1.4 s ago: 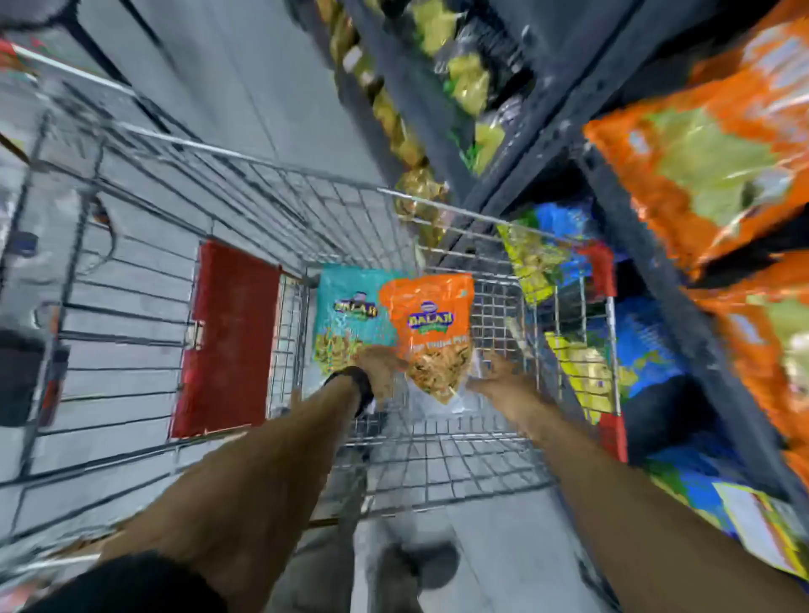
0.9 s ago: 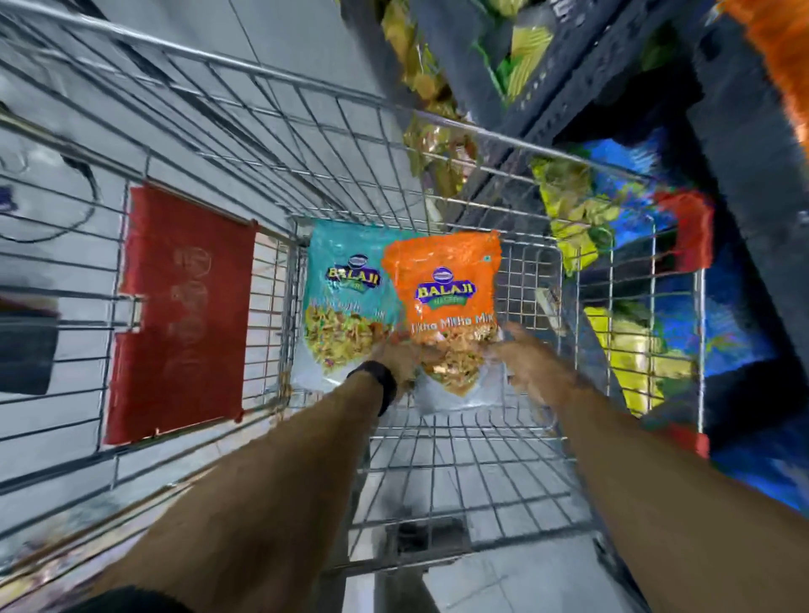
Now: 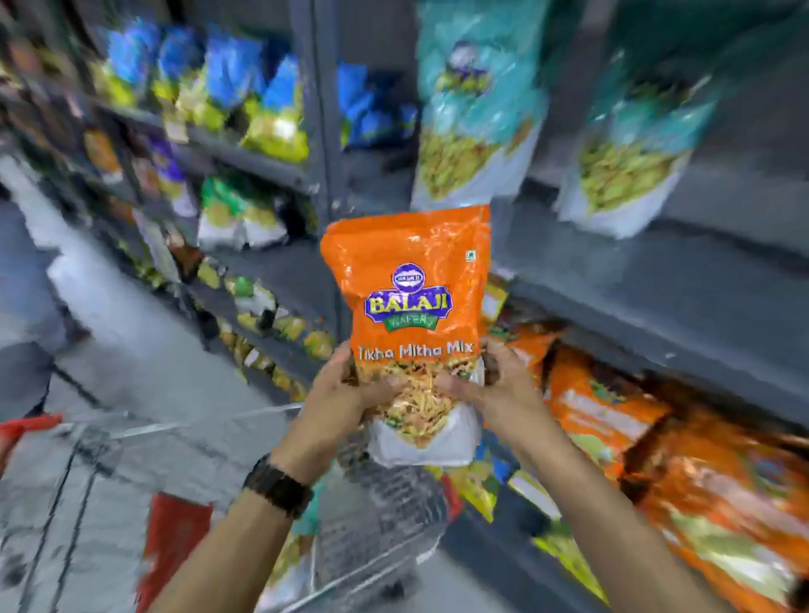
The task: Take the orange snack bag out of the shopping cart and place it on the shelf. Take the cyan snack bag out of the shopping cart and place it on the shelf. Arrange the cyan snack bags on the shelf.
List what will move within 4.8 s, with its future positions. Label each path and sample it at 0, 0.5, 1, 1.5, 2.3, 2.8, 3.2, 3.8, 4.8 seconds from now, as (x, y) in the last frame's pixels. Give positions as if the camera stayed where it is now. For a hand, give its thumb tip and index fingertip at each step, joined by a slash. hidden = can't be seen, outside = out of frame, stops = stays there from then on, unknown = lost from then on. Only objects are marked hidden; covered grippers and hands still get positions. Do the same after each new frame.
orange Balaji Tikha Mitha Mix bag: (415, 331) outside outside outside stops
cyan Balaji Khatta Mitha Mix bag: (296, 556) hidden hidden hidden (285, 556) (289, 557) (298, 504) (484, 185) (595, 150)
cyan Balaji Khatta Mitha Mix bag: (478, 101) (478, 101) (478, 101) (478, 101) hidden hidden hidden hidden (448, 103)
left hand: (403, 381)/(392, 343) outside outside (664, 302)/(674, 271) (266, 557)/(253, 552) (275, 572)/(276, 569) (284, 522)/(276, 530) (460, 248)/(462, 216) (488, 192)/(417, 96)
right hand: (438, 387)/(451, 353) outside outside (748, 338)/(803, 304) (318, 540)/(331, 533) (290, 571)/(304, 556) (299, 534)/(314, 520) (499, 275)/(527, 231) (495, 214)/(602, 141)

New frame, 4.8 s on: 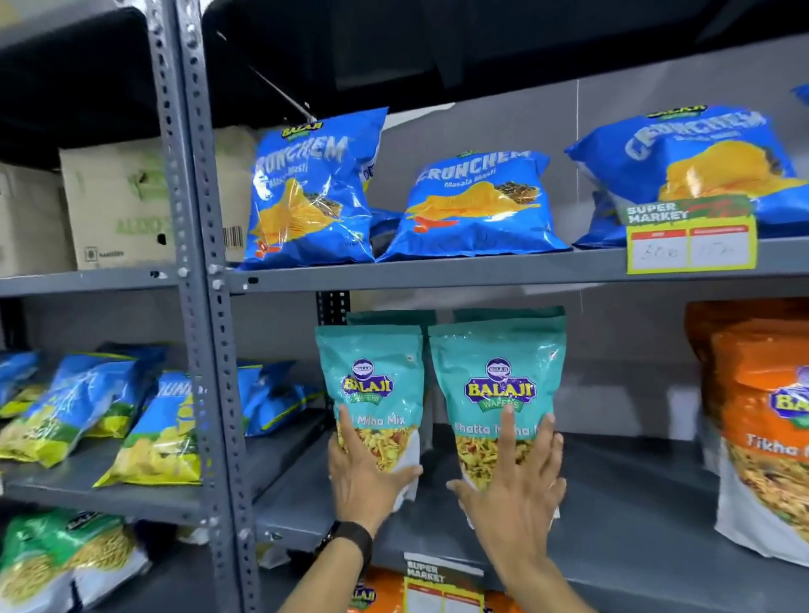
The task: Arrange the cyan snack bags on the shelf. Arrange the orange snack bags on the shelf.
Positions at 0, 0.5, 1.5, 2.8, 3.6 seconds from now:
orange Balaji Tikha Mitha Mix bag: (774, 436) (774, 436) (774, 436) outside outside
cyan Balaji Khatta Mitha Mix bag: (501, 415) (483, 418) (560, 416) (620, 430) (620, 430)
cyan Balaji Khatta Mitha Mix bag: (374, 412) (360, 413) (433, 403) (582, 434) (582, 434)
left hand: (425, 471)/(337, 402) (413, 471)/(325, 410) (484, 464)/(394, 410) outside outside
right hand: (441, 495)/(507, 413) (433, 496)/(490, 419) (511, 476)/(560, 412) outside outside

